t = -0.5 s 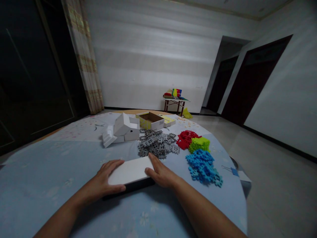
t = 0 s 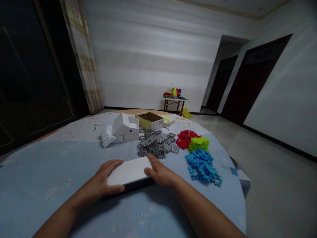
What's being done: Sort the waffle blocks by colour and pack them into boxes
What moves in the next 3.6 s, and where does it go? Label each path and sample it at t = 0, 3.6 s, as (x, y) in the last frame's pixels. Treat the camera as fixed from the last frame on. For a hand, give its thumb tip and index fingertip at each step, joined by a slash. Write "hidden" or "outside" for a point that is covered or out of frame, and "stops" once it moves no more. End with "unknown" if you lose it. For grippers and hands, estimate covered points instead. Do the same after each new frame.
black box with white lid: (130, 174) (199, 131)
left hand: (121, 187)/(123, 162) (107, 161)/(112, 167)
right hand: (145, 171)/(148, 155) (176, 125)/(176, 122)

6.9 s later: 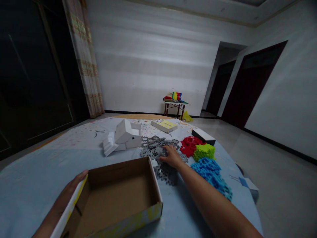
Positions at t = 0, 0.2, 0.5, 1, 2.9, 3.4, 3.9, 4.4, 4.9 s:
handful of grey waffle blocks: hidden hidden hidden (168, 167) (132, 195) (132, 195) hidden hidden hidden
handful of grey waffle blocks: hidden hidden hidden hidden (164, 166) (159, 152) (122, 208) stops
left hand: (85, 173)/(90, 175) (82, 169)/(89, 170) (99, 169)/(100, 167) (101, 170)/(103, 168) (93, 174)/(95, 166) (90, 177)/(95, 166) (90, 177)/(95, 166) (87, 176)/(95, 166) (88, 174)/(94, 164)
right hand: (161, 159)/(163, 148) (163, 159)/(164, 149) (164, 163)/(164, 154) (166, 169)/(164, 161) (163, 175)/(165, 162) (153, 162)/(159, 147) (156, 166)/(156, 156) (158, 181)/(157, 171) (159, 191)/(158, 171)

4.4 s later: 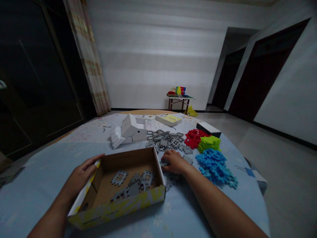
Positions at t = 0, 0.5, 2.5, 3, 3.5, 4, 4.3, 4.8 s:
open yellow and white cardboard box: (123, 186) (123, 184) hidden (129, 178) (127, 179) stops
handful of grey waffle blocks: hidden hidden hidden (165, 166) (166, 158) (161, 169) (162, 168) (162, 143)
right hand: (162, 170)/(161, 161) (163, 179)/(162, 161) (167, 165)/(166, 160) (164, 182)/(162, 160) (165, 164)/(165, 161) (161, 183)/(158, 164) (164, 174)/(159, 166) (160, 151)/(158, 148)

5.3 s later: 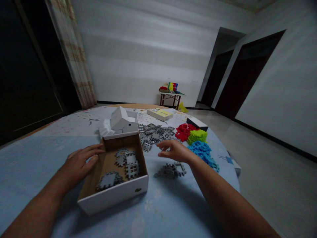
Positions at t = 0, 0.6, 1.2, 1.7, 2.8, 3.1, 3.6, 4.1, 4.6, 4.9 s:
handful of grey waffle blocks: (171, 171) (165, 168) (161, 169) (167, 159) (111, 178) hidden hidden hidden hidden hidden
handful of grey waffle blocks: hidden hidden hidden hidden (155, 160) (166, 149) (162, 150) (164, 141) (130, 168) (130, 168)
right hand: (159, 156)/(156, 147) (168, 177)/(162, 161) (161, 179)/(158, 164) (163, 166)/(160, 155) (155, 164)/(151, 155) (165, 151)/(166, 146) (161, 155)/(160, 149) (162, 141)/(161, 139) (135, 141)/(134, 132) (163, 136)/(165, 131)

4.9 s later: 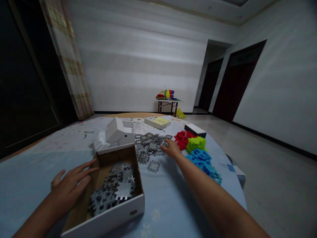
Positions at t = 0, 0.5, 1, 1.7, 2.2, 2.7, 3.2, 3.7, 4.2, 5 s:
handful of grey waffle blocks: hidden hidden (165, 156) (154, 153) (152, 146) (114, 190) hidden hidden hidden hidden
right hand: (161, 146)/(163, 140) (157, 158)/(160, 147) (161, 159)/(166, 152) (153, 157)/(156, 148) (148, 150)/(148, 142) (149, 157)/(148, 147) (174, 168)/(167, 157) (163, 157)/(164, 148) (164, 158)/(165, 148) (160, 176)/(155, 160)

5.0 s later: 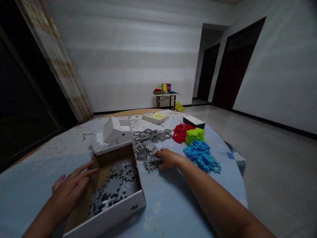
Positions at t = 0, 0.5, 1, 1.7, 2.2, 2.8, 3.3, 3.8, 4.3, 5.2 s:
handful of grey waffle blocks: (155, 161) (142, 151) (115, 188) hidden hidden hidden hidden hidden hidden hidden
handful of grey waffle blocks: hidden hidden hidden (152, 155) (158, 155) (157, 156) (158, 154) (143, 150) (119, 181) hidden
right hand: (160, 171)/(154, 156) (139, 163)/(132, 141) (138, 149)/(138, 140) (148, 163)/(146, 157) (156, 161)/(159, 146) (158, 162)/(157, 151) (161, 151)/(161, 149) (136, 152)/(138, 146) (150, 149)/(150, 144) (156, 154)/(151, 145)

